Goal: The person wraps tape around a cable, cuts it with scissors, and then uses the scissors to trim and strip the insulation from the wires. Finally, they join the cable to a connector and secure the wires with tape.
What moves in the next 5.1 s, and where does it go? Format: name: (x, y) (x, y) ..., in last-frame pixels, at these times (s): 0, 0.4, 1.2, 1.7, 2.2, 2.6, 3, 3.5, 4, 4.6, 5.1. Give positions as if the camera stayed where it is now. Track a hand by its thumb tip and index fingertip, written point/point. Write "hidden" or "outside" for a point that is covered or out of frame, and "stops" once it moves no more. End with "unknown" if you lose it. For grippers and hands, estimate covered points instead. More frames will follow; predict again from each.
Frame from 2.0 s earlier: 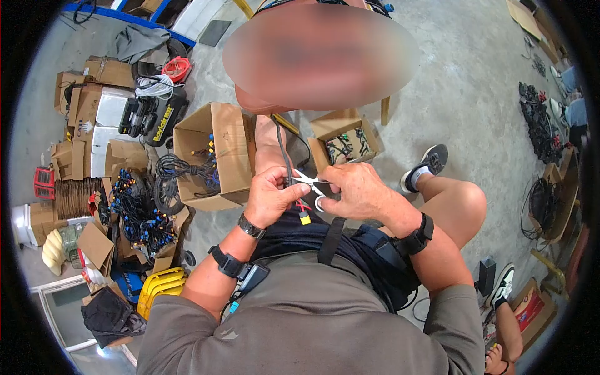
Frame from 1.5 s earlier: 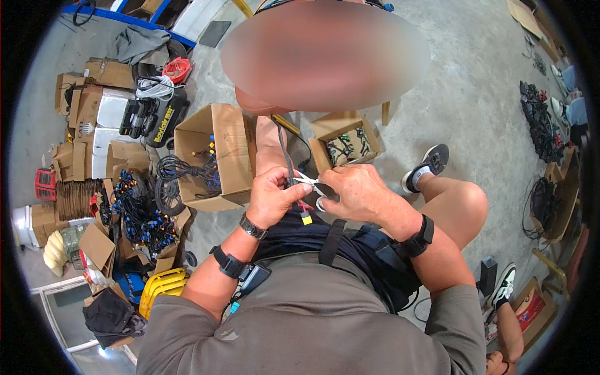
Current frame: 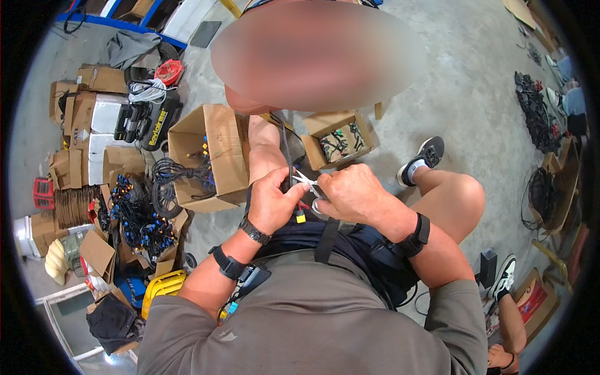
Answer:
silver metal scissors: (310, 183) (313, 180) (319, 183) (319, 184) (318, 187) (325, 180) (282, 245) (290, 233) (300, 228) (301, 228) (298, 235)
black cable with yellow connector: (290, 172) (295, 167) (299, 168) (298, 169) (296, 173) (287, 171) (285, 199) (287, 194) (290, 193) stops
left hand: (303, 187)/(296, 177) (300, 179)/(299, 166) (312, 185)/(307, 172) (310, 184)/(304, 174) (305, 192)/(301, 179) (294, 198)/(296, 179) (289, 228)/(291, 201) (291, 227)/(295, 199) (298, 222)/(299, 192) (299, 221)/(298, 200) (299, 223)/(295, 207)
right hand: (322, 202)/(334, 189) (323, 199)/(336, 186) (330, 201)/(339, 191) (332, 198)/(338, 189) (336, 200)/(338, 194) (325, 203)/(319, 202) (282, 262)/(279, 261) (293, 248)/(287, 251) (301, 241)/(296, 245) (302, 238)/(298, 244) (297, 245)/(295, 251)

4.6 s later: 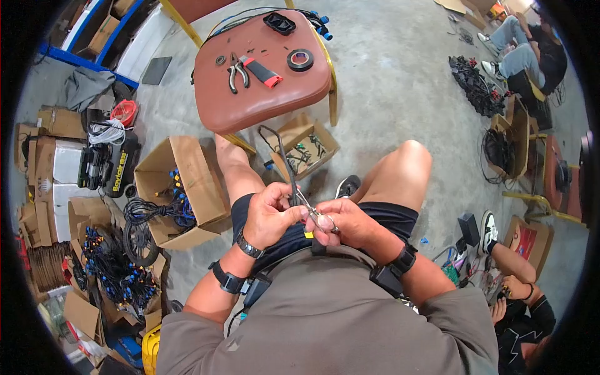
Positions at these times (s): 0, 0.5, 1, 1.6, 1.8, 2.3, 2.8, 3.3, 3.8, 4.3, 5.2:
silver metal scissors: (311, 210) (311, 216) (309, 223) (307, 227) (316, 222) (329, 212) (324, 226) (338, 205) (317, 202) (315, 197) (323, 197)
black cable with yellow connector: (293, 186) (292, 188) (291, 191) (288, 192) (288, 195) (291, 202) (305, 211) (293, 198) (278, 184) (278, 186) (303, 193)
left hand: (304, 210)/(297, 192) (305, 211)/(297, 197) (303, 216)/(297, 200) (299, 217)/(294, 202) (297, 215)/(292, 202) (305, 222)/(300, 205) (314, 226)/(311, 215) (303, 208)/(302, 208) (297, 194)/(295, 194) (302, 200)/(297, 199) (305, 206)/(304, 203)
right hand: (316, 217)/(311, 228) (314, 223)/(311, 234) (316, 236)/(312, 242) (314, 242)/(309, 245) (325, 248)/(317, 246) (324, 233)/(321, 223) (323, 243)/(321, 239) (330, 209)/(333, 200) (314, 211)/(315, 203) (313, 210)/(316, 195) (317, 213)/(314, 198)

